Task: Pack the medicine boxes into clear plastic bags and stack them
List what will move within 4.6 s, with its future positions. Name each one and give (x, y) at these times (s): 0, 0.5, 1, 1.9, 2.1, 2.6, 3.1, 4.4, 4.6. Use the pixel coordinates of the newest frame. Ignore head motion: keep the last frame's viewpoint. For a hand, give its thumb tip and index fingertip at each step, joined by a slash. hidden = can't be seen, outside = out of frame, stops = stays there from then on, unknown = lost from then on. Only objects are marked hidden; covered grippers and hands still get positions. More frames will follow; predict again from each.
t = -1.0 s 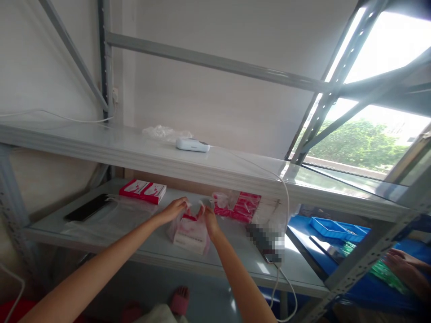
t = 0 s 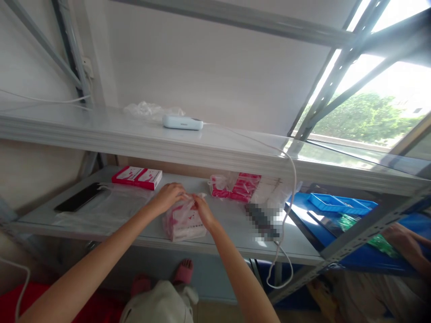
pink and white medicine box in a clear bag: (186, 222) (189, 224) (188, 222) (184, 225) (185, 225) (182, 240) (220, 189) (225, 190) (224, 189)
left hand: (186, 195)/(189, 193) (192, 205)/(193, 193) (187, 199)/(189, 204) (169, 206)/(174, 204) (156, 224)/(153, 223) (179, 241)/(176, 235) (214, 178)/(216, 178) (218, 186)/(218, 185) (216, 188)/(213, 182)
right hand: (193, 193)/(188, 199) (194, 195)/(192, 204) (197, 204)/(188, 206) (201, 230)/(195, 227) (201, 206)/(198, 204) (201, 242)/(204, 231) (226, 198)/(232, 189) (232, 195)/(233, 188) (234, 195)/(236, 188)

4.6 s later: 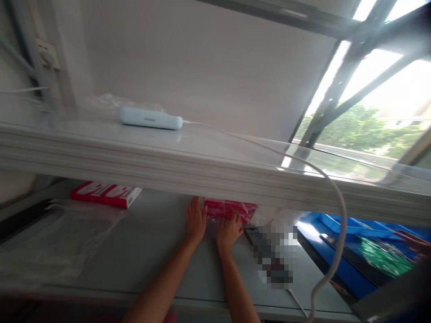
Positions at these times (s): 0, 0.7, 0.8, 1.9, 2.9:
clear plastic bag: (64, 242) (64, 242) (64, 242) (49, 265) (186, 249)
left hand: (206, 208)/(202, 199) outside outside (35, 227)/(39, 229) (32, 273)/(55, 258)
right hand: (228, 218)/(231, 208) (206, 251)/(202, 243) (207, 253)/(201, 244) (196, 257)/(191, 243) (203, 277)/(186, 262)

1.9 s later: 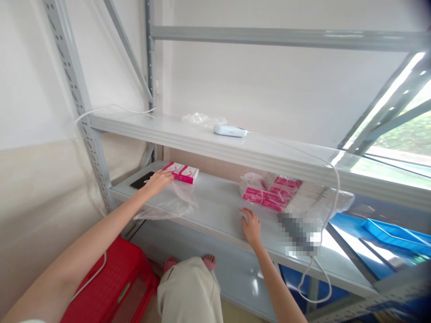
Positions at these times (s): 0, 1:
clear plastic bag: (166, 203) (234, 216)
left hand: (172, 180)/(172, 182) (163, 203)/(168, 200)
right hand: (244, 217)/(240, 210) (252, 226)/(240, 217)

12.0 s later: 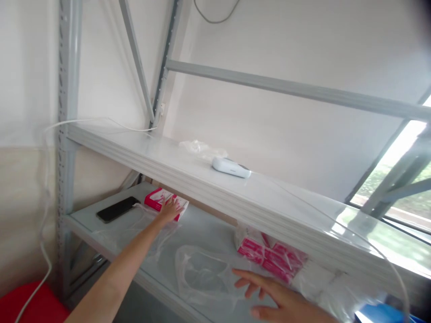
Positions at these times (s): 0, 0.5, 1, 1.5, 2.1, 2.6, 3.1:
clear plastic bag: (205, 276) (205, 276) (205, 276) (205, 276) (205, 276) (212, 271) (204, 239)
pink and white medicine box: (177, 207) (202, 221) (203, 221) (232, 316) (221, 277) (215, 254) (209, 228)
left hand: (180, 211)/(183, 206) (201, 233)/(204, 221) (199, 225)/(206, 210) (216, 309)/(241, 273) (211, 284)/(225, 264) (201, 261)/(213, 244) (189, 232)/(191, 239)
right hand: (254, 310)/(235, 271) (227, 287)/(213, 254) (247, 290)/(233, 240) outside/(226, 264) (232, 286)/(216, 259) (220, 257)/(214, 241) (215, 238)/(216, 224)

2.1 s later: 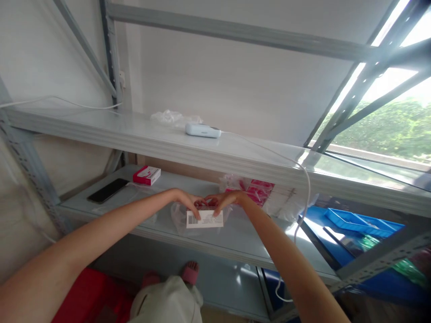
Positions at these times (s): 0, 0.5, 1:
clear plastic bag: (197, 225) (200, 214) (191, 195)
pink and white medicine box: (205, 214) (201, 203) (196, 189)
left hand: (198, 220)/(209, 208) (192, 211)/(200, 198) (179, 194)/(182, 199)
right hand: (214, 218)/(202, 206) (205, 205)/(201, 196) (203, 195)/(202, 185)

